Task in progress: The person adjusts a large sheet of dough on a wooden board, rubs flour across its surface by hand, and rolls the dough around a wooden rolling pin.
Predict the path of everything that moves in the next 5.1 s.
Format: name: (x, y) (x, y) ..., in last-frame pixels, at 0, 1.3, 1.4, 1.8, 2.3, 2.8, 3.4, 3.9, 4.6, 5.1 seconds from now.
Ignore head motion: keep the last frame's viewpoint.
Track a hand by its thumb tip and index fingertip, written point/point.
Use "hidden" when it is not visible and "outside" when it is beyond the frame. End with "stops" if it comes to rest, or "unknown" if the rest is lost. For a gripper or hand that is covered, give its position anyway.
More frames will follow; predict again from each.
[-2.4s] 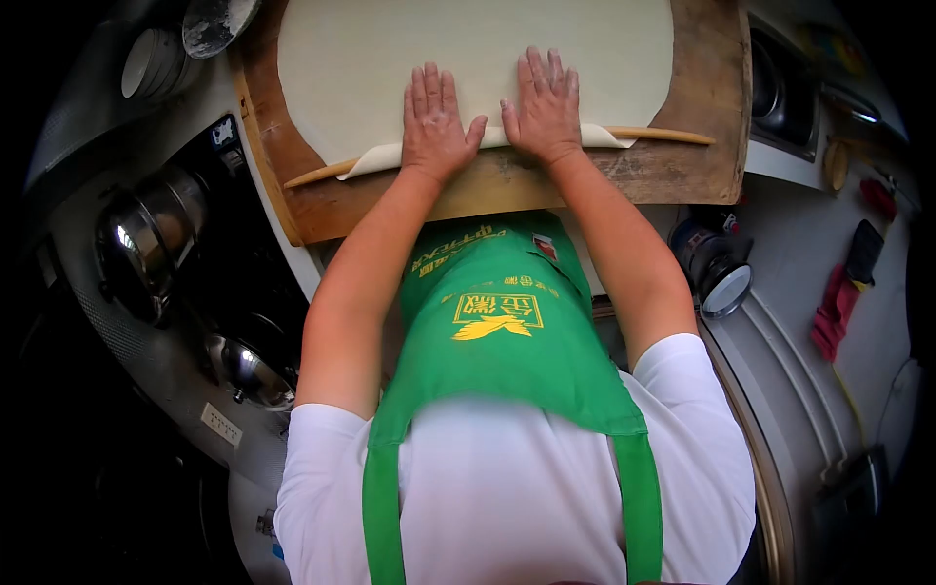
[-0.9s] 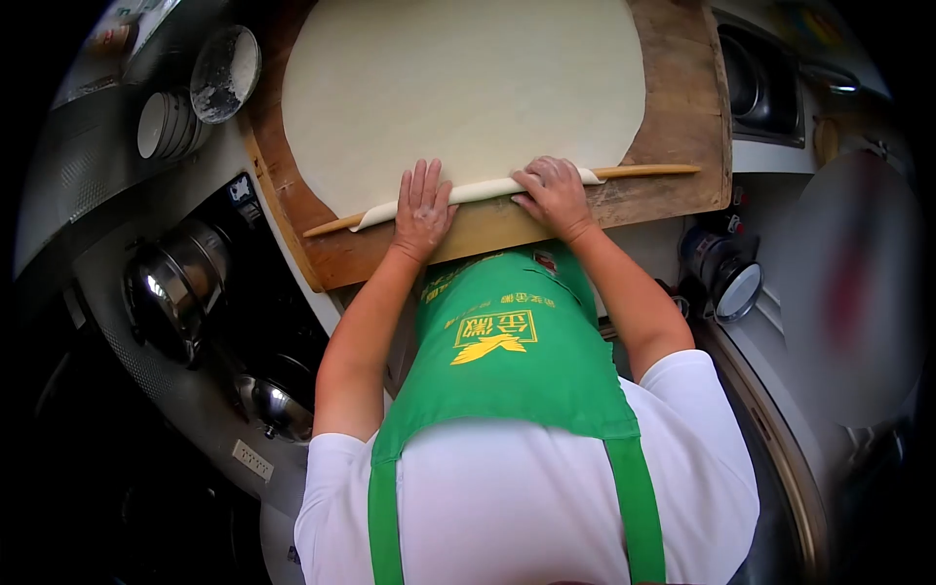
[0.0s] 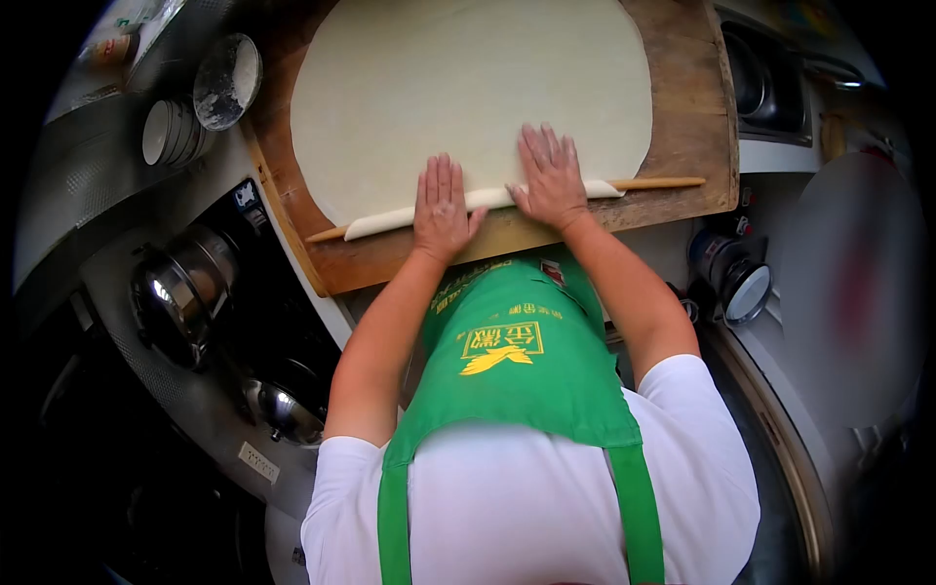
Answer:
wooden rolling pin: (500, 197) (495, 191) (496, 196) (496, 194) (496, 186) (494, 174) (493, 180) (497, 184) (503, 174) (495, 179)
left hand: (480, 205)/(450, 163) (400, 198)/(370, 168) (475, 205)/(452, 168) (461, 192)/(435, 156) (398, 182)/(362, 154) (360, 175)/(321, 155) (382, 172)/(352, 141) (454, 187)/(424, 146) (361, 181)/(322, 158) (335, 192)/(306, 167)
right hand: (512, 184)/(525, 136) (563, 147)/(585, 110) (501, 175)/(508, 133) (499, 175)/(504, 133) (530, 149)/(545, 107) (564, 104)/(594, 75) (559, 125)/(584, 91) (511, 169)/(521, 123) (573, 131)/(601, 100) (596, 132)/(621, 103)

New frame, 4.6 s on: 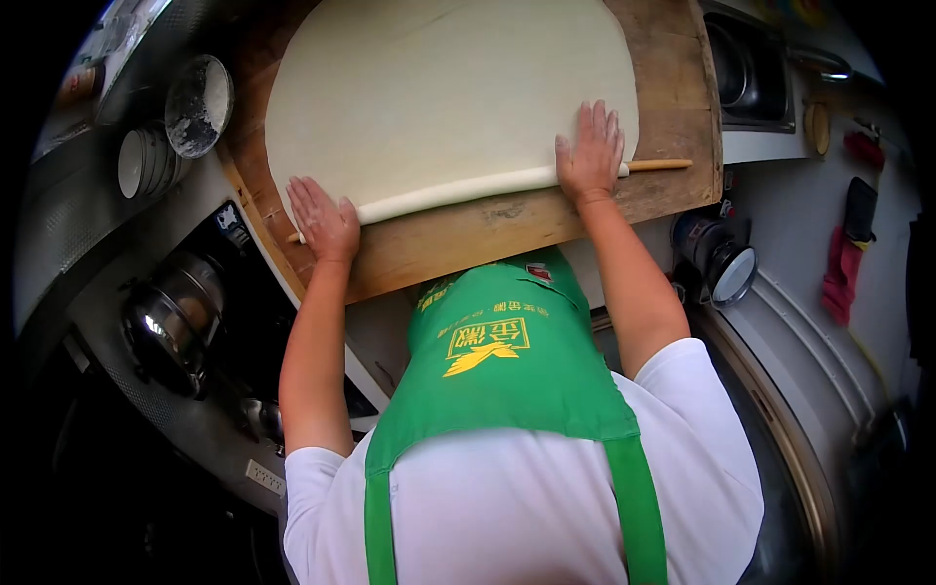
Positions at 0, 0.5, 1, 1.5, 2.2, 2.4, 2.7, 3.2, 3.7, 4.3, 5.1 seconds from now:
large dough sheet: (450, 91) (449, 94) (446, 78) (450, 81) (446, 66) (452, 71) (450, 72) (433, 76) (435, 69) (439, 58) (416, 60)
wooden rolling pin: (487, 184) (479, 190) (469, 146) (480, 165) (479, 163) (489, 169) (471, 175) (460, 180) (457, 167) (450, 135) (439, 151)
left hand: (343, 199)/(303, 178) (318, 211)/(287, 187) (437, 117)/(394, 83) (370, 174)/(330, 146) (358, 181)/(324, 151) (434, 203)/(421, 165) (437, 195)/(429, 167) (449, 197)/(429, 155) (411, 168)/(370, 135) (328, 150)/(287, 128) (370, 185)/(357, 159)
right hand: (556, 136)/(583, 103) (579, 136)/(603, 104) (456, 107)/(469, 65) (526, 124)/(551, 85) (620, 117)/(637, 90) (676, 164)/(677, 138) (663, 152)/(661, 140) (560, 171)/(567, 128) (509, 161)/(519, 120) (563, 88)/(590, 61) (534, 143)/(529, 118)

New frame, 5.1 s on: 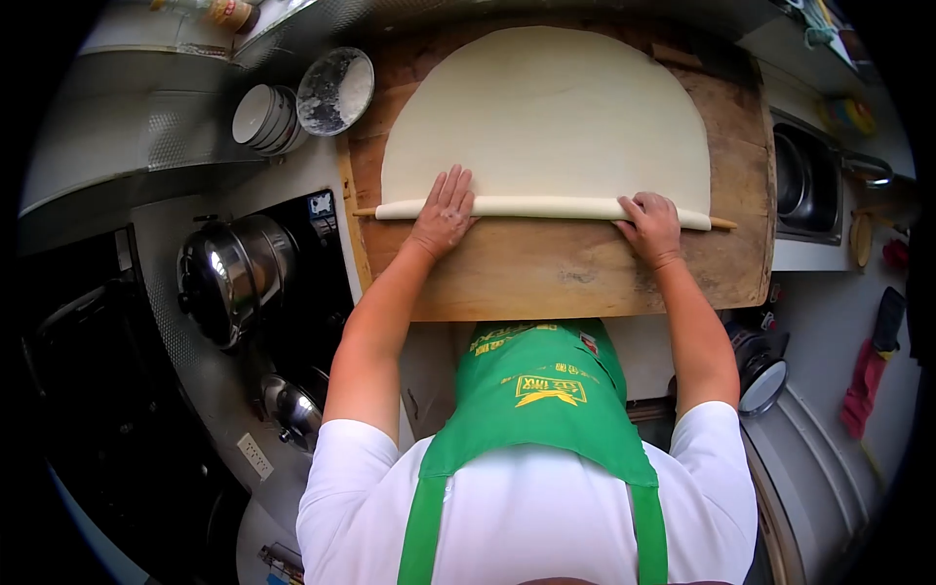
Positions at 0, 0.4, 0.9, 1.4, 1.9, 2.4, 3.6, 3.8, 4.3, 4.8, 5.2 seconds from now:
large dough sheet: (546, 124) (560, 187) (566, 170) (568, 178) (574, 164) (572, 150) (568, 179) (570, 196) (570, 183) (568, 205) (580, 190)
wooden rolling pin: (544, 208) (555, 278) (559, 250) (560, 260) (567, 233) (566, 214) (562, 238) (562, 263) (564, 237) (561, 276) (574, 250)
left hand: (475, 219)/(473, 192) (496, 297)/(501, 268) (547, 258)/(525, 219) (514, 237)/(490, 192) (458, 205)/(431, 168) (416, 178)/(395, 147) (545, 239)/(530, 198) (543, 226)/(533, 182) (492, 223)/(476, 183) (448, 258)/(425, 229) (471, 242)/(449, 206)
right hand: (622, 223)/(624, 200) (610, 295)/(614, 267) (577, 253)/(590, 217) (617, 235)/(636, 200) (670, 197)/(690, 175) (691, 175)/(719, 158) (573, 235)/(585, 199) (576, 222)/(587, 184) (637, 222)/(662, 196) (674, 268)/(690, 238) (649, 242)/(665, 214)

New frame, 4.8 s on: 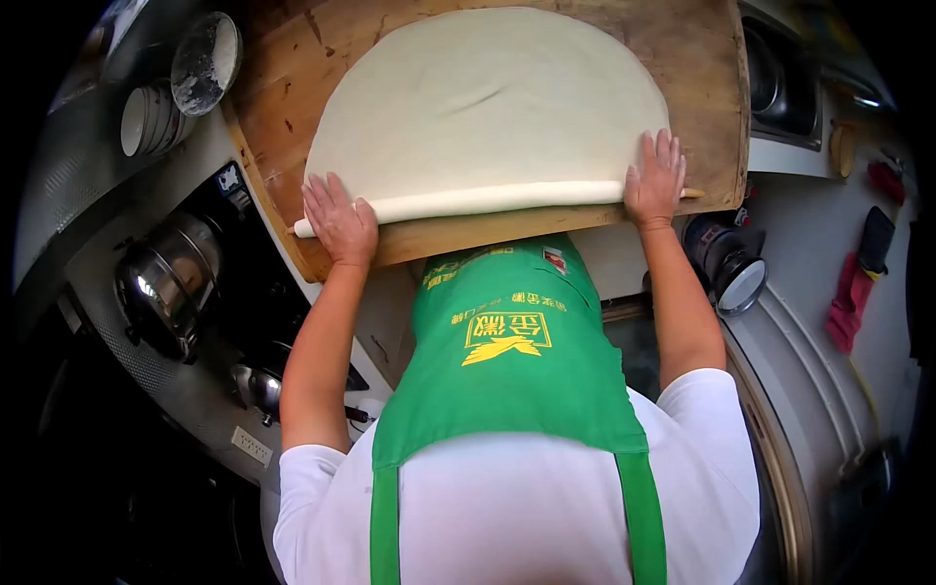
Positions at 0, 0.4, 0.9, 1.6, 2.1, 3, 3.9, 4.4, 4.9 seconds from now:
large dough sheet: (487, 111) (498, 92) (488, 96) (477, 73) (499, 139) (484, 110) (498, 110) (494, 93) (462, 100)
wooden rolling pin: (493, 196) (502, 165) (494, 164) (484, 118) (500, 189) (488, 141) (501, 143) (490, 116) (466, 118)
left hand: (361, 203)/(328, 178) (380, 179)/(346, 147) (339, 167)/(308, 133) (369, 152)/(340, 118) (411, 224)/(395, 193) (427, 146)/(385, 109) (337, 164)/(299, 141) (282, 138)/(254, 126) (397, 159)/(379, 127)
right hand: (633, 168)/(648, 133) (596, 142)/(613, 106) (638, 114)/(653, 80) (583, 118)/(606, 74) (572, 198)/(571, 168) (548, 125)/(577, 85) (643, 108)/(660, 80) (667, 74)/(687, 54) (563, 122)/(557, 87)

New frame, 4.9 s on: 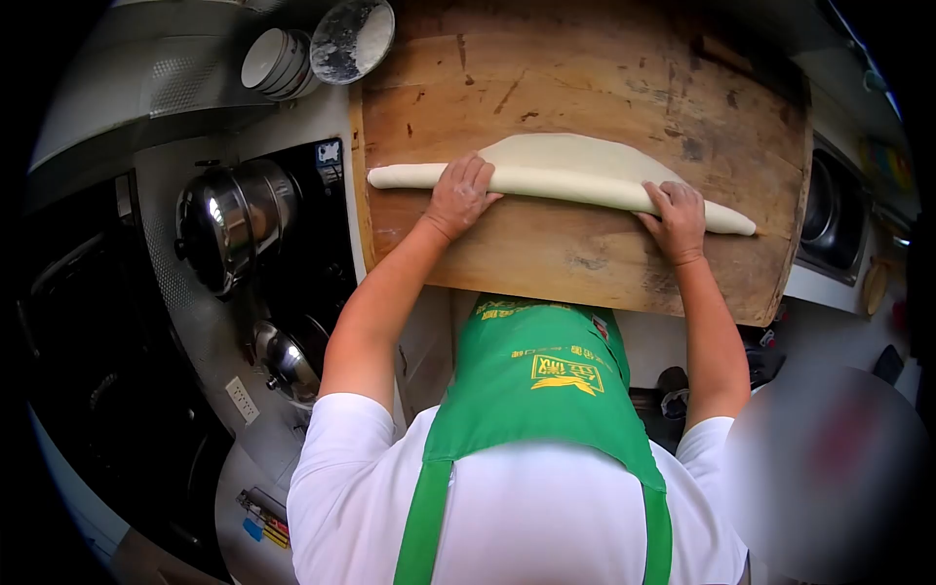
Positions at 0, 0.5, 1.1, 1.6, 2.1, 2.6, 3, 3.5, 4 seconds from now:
large dough sheet: (567, 168) (467, 153) (584, 245) (594, 221) (585, 217) (581, 228) (587, 172) (591, 151) (589, 164)
wooden rolling pin: (566, 184) (491, 164) (582, 257) (597, 221) (586, 217) (582, 228) (589, 173) (591, 155) (580, 175)
left hand: (495, 197)/(491, 165) (391, 178)/(388, 162) (573, 269)/(562, 223) (552, 186)/(524, 141) (464, 187)/(437, 152) (434, 209)/(409, 173) (503, 175)/(484, 130) (451, 128)/(417, 96) (418, 149)/(390, 123)
right hand: (642, 214)/(646, 183) (540, 181)/(540, 154) (601, 272)/(609, 240) (642, 195)/(658, 162) (703, 208)/(707, 184) (727, 235)/(736, 214) (671, 182)/(688, 153) (699, 153)/(711, 129) (722, 187)/(741, 170)

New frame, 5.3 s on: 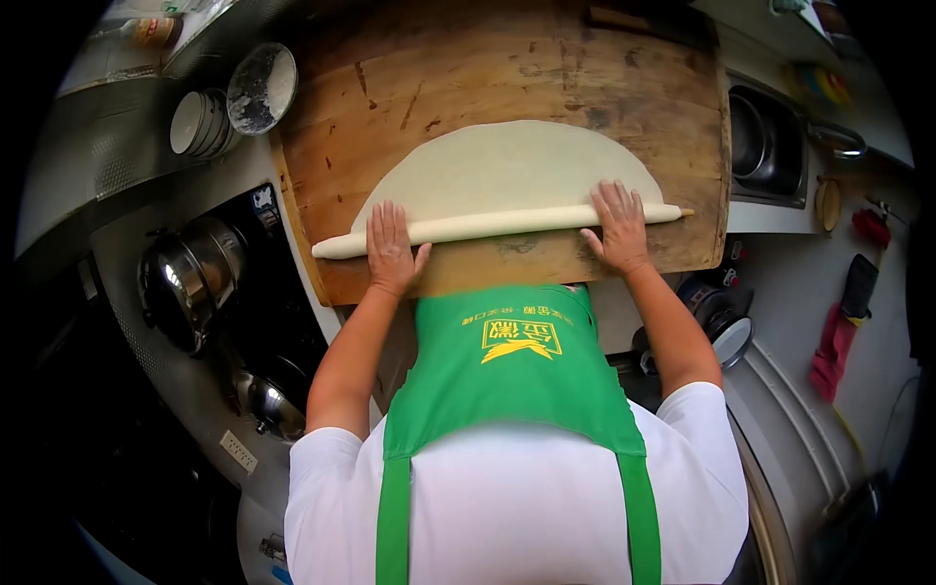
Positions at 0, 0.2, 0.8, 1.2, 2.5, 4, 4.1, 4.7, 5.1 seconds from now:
large dough sheet: (506, 184) (501, 153) (497, 151) (491, 91) (510, 181) (496, 39) (490, 33) (457, 44) (465, 81)
wooden rolling pin: (503, 222) (498, 165) (499, 151) (494, 91) (502, 228) (502, 86) (498, 83) (463, 90) (476, 162)
left hand: (424, 243)/(397, 207) (388, 148)/(365, 122) (381, 158)/(348, 132) (373, 113)/(357, 92) (484, 121)/(468, 115) outside (472, 11)/outside (432, 56)/(443, 20) (450, 92)/(461, 57)
right hand: (584, 228)/(594, 190) (604, 111)/(623, 82) (624, 137)/(632, 117) (606, 84)/(610, 74) (521, 242)/(518, 212) (495, 99)/(481, 74) (494, 97)/(480, 72) (474, 104)/(469, 81) (482, 122)/(504, 69)

